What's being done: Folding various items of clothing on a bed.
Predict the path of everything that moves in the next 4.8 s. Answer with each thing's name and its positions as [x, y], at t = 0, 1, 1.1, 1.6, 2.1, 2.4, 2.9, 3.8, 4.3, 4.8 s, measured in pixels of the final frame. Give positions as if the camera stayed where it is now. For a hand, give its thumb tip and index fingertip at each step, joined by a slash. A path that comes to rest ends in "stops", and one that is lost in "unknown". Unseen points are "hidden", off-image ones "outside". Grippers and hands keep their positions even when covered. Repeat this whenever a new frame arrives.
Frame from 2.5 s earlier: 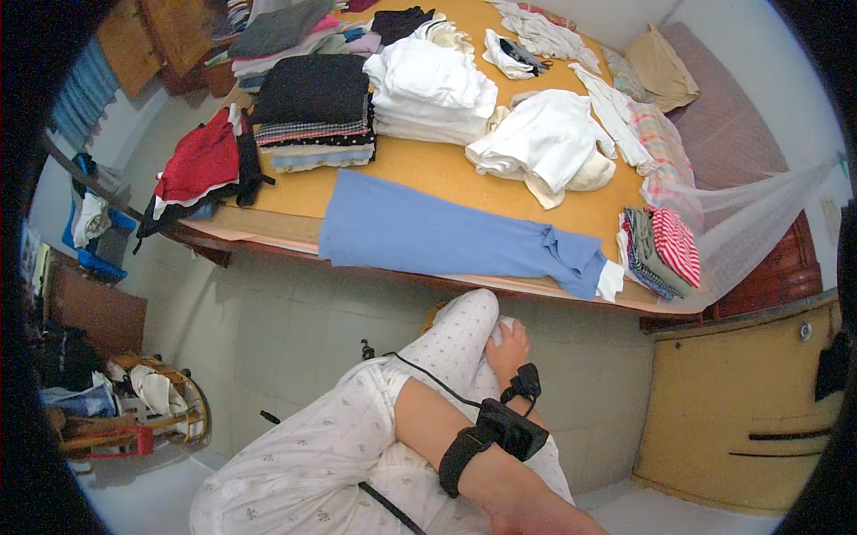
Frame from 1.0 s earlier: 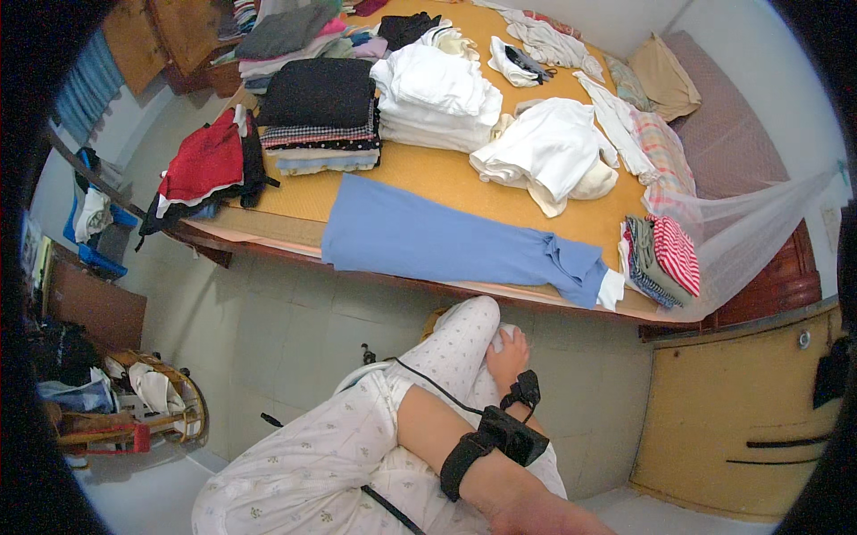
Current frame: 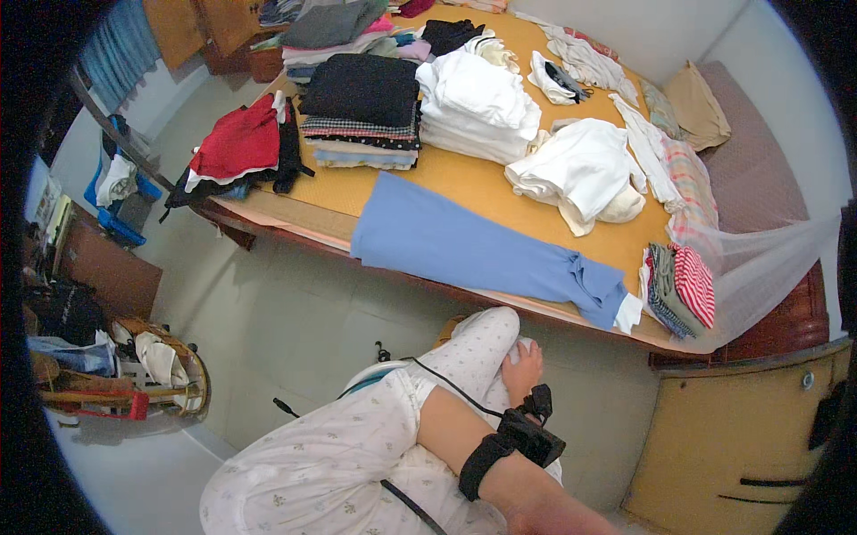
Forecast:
left hand: outside outside outside outside outside outside outside outside [503, 391]/[510, 380] [471, 373]/[479, 332]

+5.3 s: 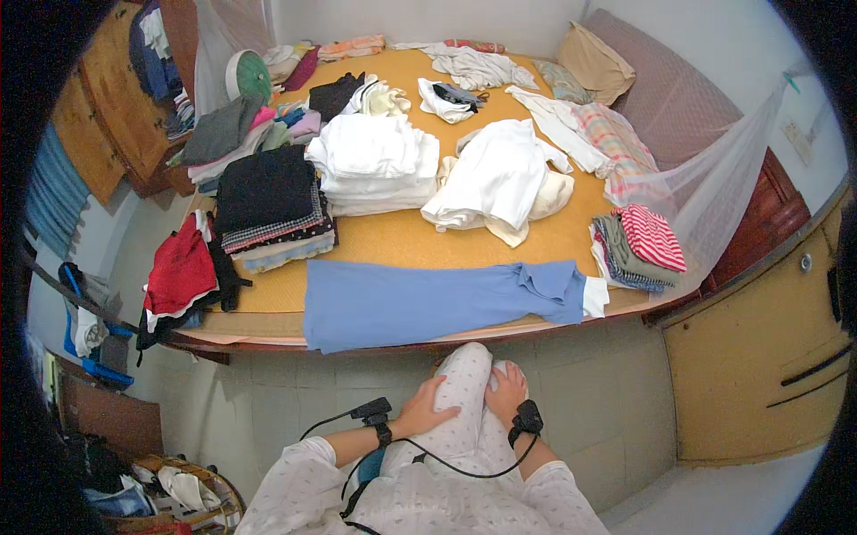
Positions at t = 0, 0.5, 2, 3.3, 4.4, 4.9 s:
blue dress with white collar: [442, 302] [442, 302] [442, 302] [442, 302] [450, 320] [429, 305]
left hand: [457, 411]/[439, 376] [452, 403]/[432, 395] [453, 402]/[436, 376] [451, 403]/[436, 376] [570, 299]/[553, 274] [552, 267]/[547, 260]

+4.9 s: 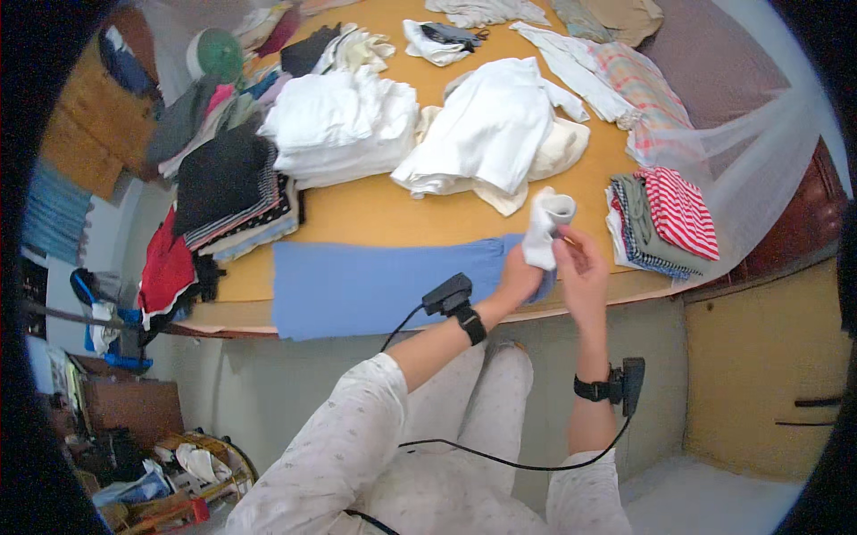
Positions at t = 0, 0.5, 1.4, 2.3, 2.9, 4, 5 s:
blue dress with white collar: [408, 284] [368, 283] [379, 282] [421, 332] [425, 348] [424, 344] [429, 342]
left hand: [550, 250]/[547, 238] [313, 281]/[322, 277] [309, 291]/[302, 282] [431, 417]/[437, 380] [417, 422]/[443, 414] [424, 425]/[442, 413] unknown
right hand: [558, 244]/[560, 229] [504, 318]/[503, 311] [471, 277]/[481, 277] [478, 404]/[480, 400] [493, 411]/[496, 402] stops

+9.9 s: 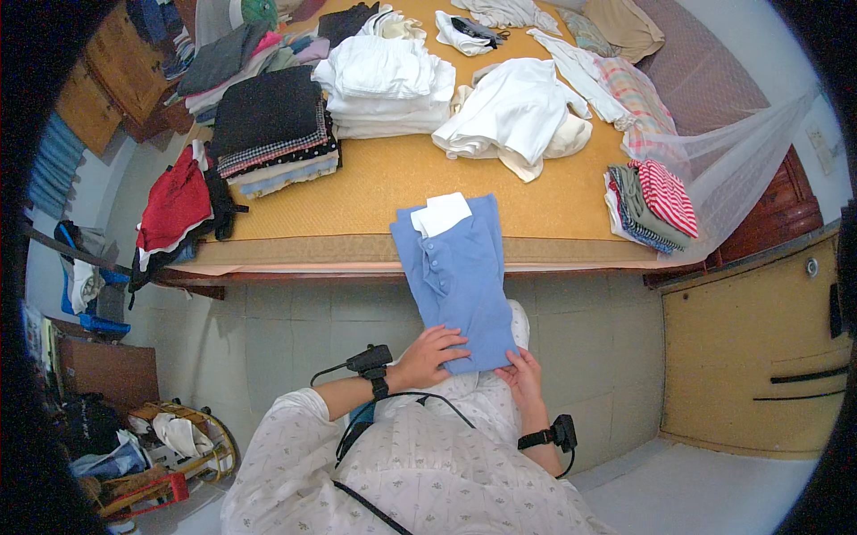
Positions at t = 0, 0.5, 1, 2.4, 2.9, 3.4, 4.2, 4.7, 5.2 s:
blue dress with white collar: [458, 282] [458, 282] [458, 282] [457, 281] [456, 261] [459, 241] stops
right hand: [511, 351]/[510, 347] [510, 352]/[510, 347] [511, 351]/[510, 347] [512, 352]/[510, 347] [527, 347]/[515, 346] [526, 351]/[518, 346] [508, 343]/[524, 326] [499, 329]/[518, 307] [463, 240]/[471, 214]

